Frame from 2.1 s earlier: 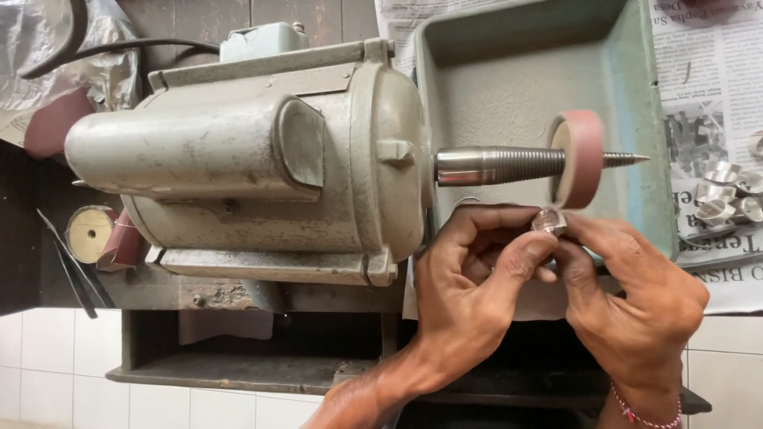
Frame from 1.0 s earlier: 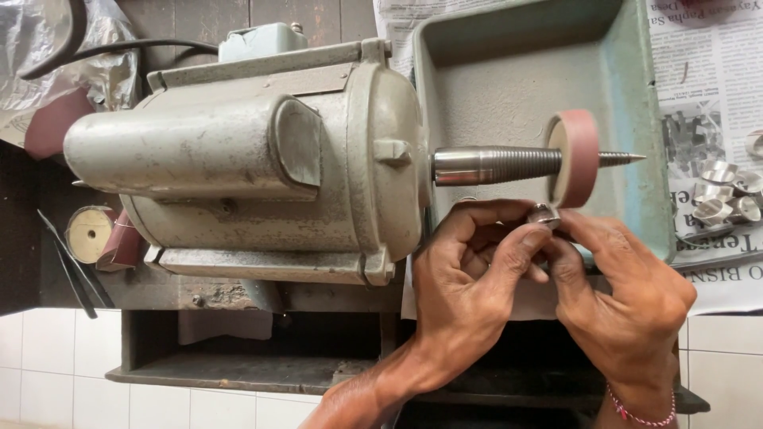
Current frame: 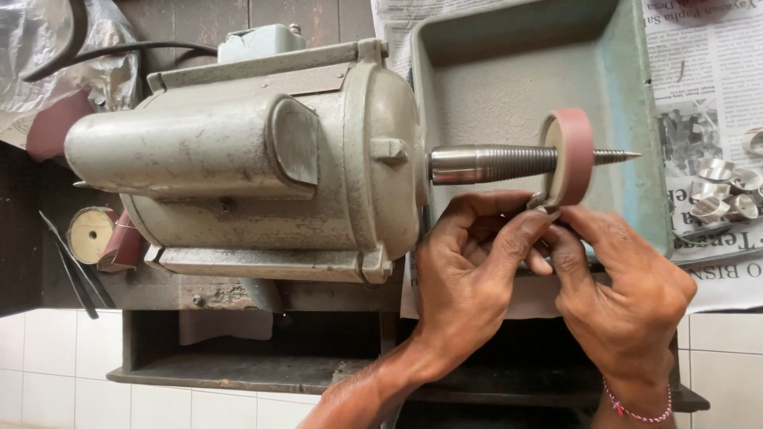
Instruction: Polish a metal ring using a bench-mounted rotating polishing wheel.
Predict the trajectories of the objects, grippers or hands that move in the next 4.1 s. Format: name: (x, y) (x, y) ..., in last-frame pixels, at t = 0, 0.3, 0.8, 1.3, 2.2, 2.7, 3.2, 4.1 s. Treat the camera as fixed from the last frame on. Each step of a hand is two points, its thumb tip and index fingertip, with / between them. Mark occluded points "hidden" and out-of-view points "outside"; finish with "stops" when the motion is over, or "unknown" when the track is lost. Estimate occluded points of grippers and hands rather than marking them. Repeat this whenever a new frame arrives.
silver metal ring: (542, 205) (546, 213) (546, 214) (551, 225) (547, 202) (546, 204) (549, 225) (551, 221)
left hand: (541, 219)/(531, 203) (539, 225)/(532, 206) (542, 228)/(535, 209) (543, 242)/(541, 217) (544, 213)/(537, 200) (545, 216)/(534, 203) (555, 247)/(536, 232) (556, 245)/(534, 225)
right hand: (556, 217)/(556, 210) (566, 228)/(564, 213) (562, 224)/(563, 212) (568, 227)/(562, 212) (561, 216)/(561, 206) (562, 218)/(561, 208) (564, 235)/(572, 227) (569, 237)/(569, 229)

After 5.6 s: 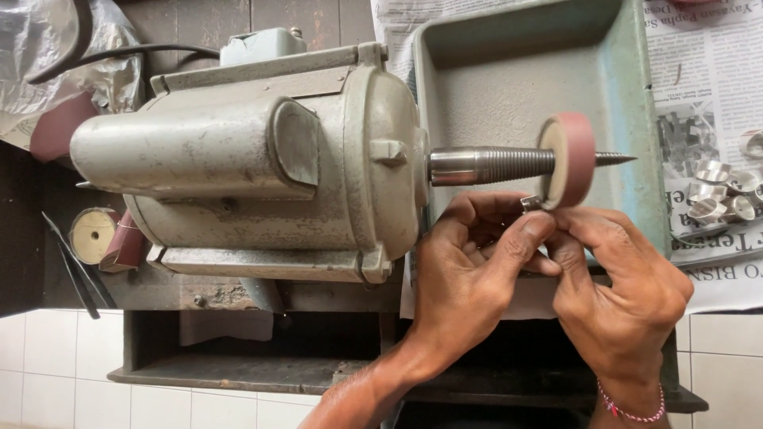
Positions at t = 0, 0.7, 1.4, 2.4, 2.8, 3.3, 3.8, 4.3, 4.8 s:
left hand: (541, 221)/(526, 207) (534, 233)/(528, 201) (532, 222)/(529, 193) (532, 234)/(527, 206) (532, 229)/(528, 199) (532, 223)/(530, 200) (529, 223)/(525, 205) (535, 232)/(529, 202) (531, 223)/(529, 202)

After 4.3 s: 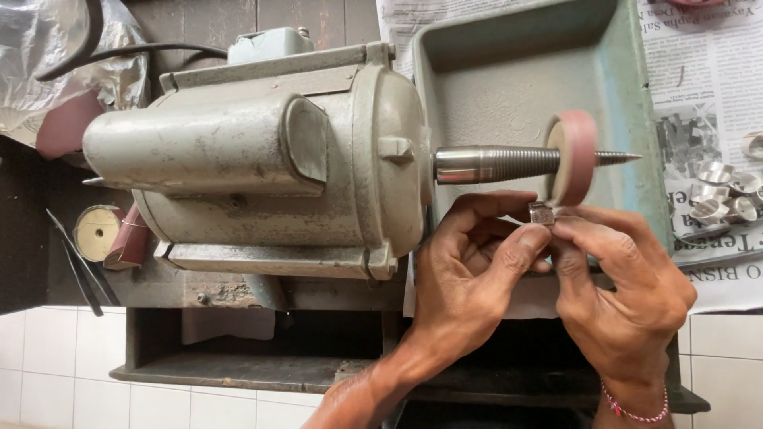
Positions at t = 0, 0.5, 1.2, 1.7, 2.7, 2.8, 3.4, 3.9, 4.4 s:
silver metal ring: (541, 213) (541, 207) (539, 205) (541, 211) (542, 221) (549, 227) (558, 239) (558, 219) (554, 205)
left hand: (542, 232)/(536, 202) (538, 223)/(535, 202) (537, 219)/(532, 206) (542, 229)/(539, 199) (547, 241)/(537, 210) (554, 252)/(544, 219) (557, 259)/(547, 221) (554, 238)/(545, 204) (554, 220)/(548, 196)
right hand: (566, 226)/(561, 224) (564, 223)/(559, 215) (563, 221)/(560, 214) (571, 225)/(560, 223) (578, 234)/(564, 232) (577, 237)/(571, 234) (583, 236)/(575, 234) (589, 233)/(577, 229) (589, 220)/(572, 218)

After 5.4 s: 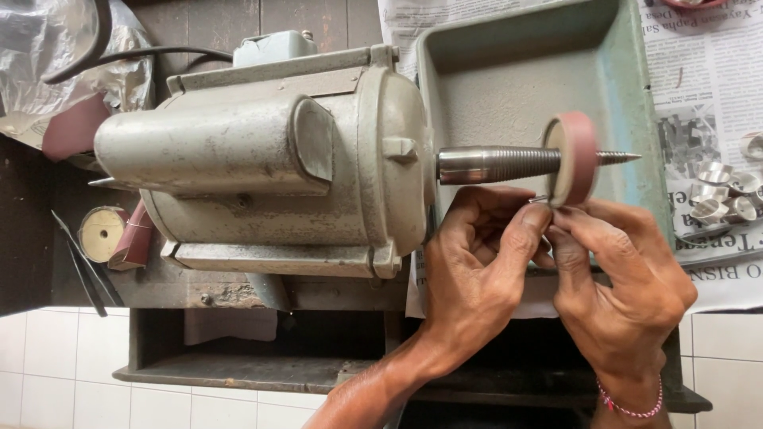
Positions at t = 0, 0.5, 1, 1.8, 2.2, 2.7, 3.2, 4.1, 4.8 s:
silver metal ring: (542, 201) (540, 223) (540, 224) (540, 226) (545, 227) (563, 221) (562, 212) (564, 210) (565, 206)
left hand: (537, 210)/(539, 201) (542, 245)/(527, 212) (541, 245)/(529, 209) (544, 249)/(528, 211) (545, 250)/(532, 213) (556, 241)/(555, 219) (556, 230)/(554, 211) (559, 221)/(558, 203) (556, 210)/(565, 197)
right hand: (560, 219)/(561, 211) (564, 227)/(560, 227) (564, 230)/(560, 225) (569, 224)/(561, 224) (572, 229)/(562, 227) (589, 230)/(586, 224) (594, 211)/(586, 214) (589, 203)/(588, 210) (581, 195)/(586, 202)

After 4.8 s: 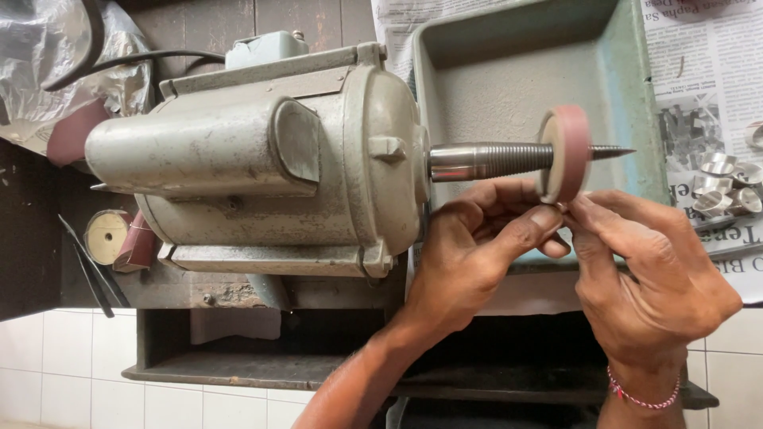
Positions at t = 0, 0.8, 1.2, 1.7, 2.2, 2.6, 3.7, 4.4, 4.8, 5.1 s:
silver metal ring: (563, 209) (561, 221) (563, 214) (560, 211) (557, 208) (561, 216) (551, 231) (546, 211) stops
left hand: (552, 213)/(563, 200) (555, 248)/(550, 206) (551, 232)/(557, 210) (549, 216)/(562, 210) (545, 211)/(561, 200) (552, 232)/(554, 215) (551, 261)/(551, 217) (540, 221)/(547, 199) (538, 207)/(556, 199) (537, 213)/(554, 202)
right hand: (579, 197)/(584, 204) (583, 223)/(578, 232) (586, 214)/(583, 220) (577, 200)/(582, 204) (563, 194)/(583, 202) (579, 214)/(583, 220) (571, 238)/(572, 238) (571, 212)/(568, 220) (565, 203)/(572, 206) (566, 214)/(573, 210)

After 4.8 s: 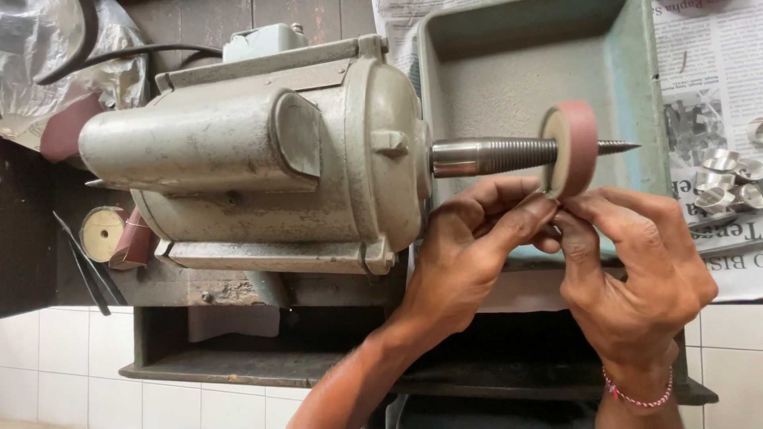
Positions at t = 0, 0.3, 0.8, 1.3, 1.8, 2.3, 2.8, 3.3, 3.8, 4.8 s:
left hand: (544, 200)/(562, 193) (543, 206)/(560, 195) (546, 218)/(549, 194) (546, 205)/(563, 194) (544, 204)/(562, 198) (546, 208)/(566, 199) (544, 197)/(568, 188) (539, 206)/(564, 192) (542, 198)/(567, 195) (540, 210)/(547, 189)

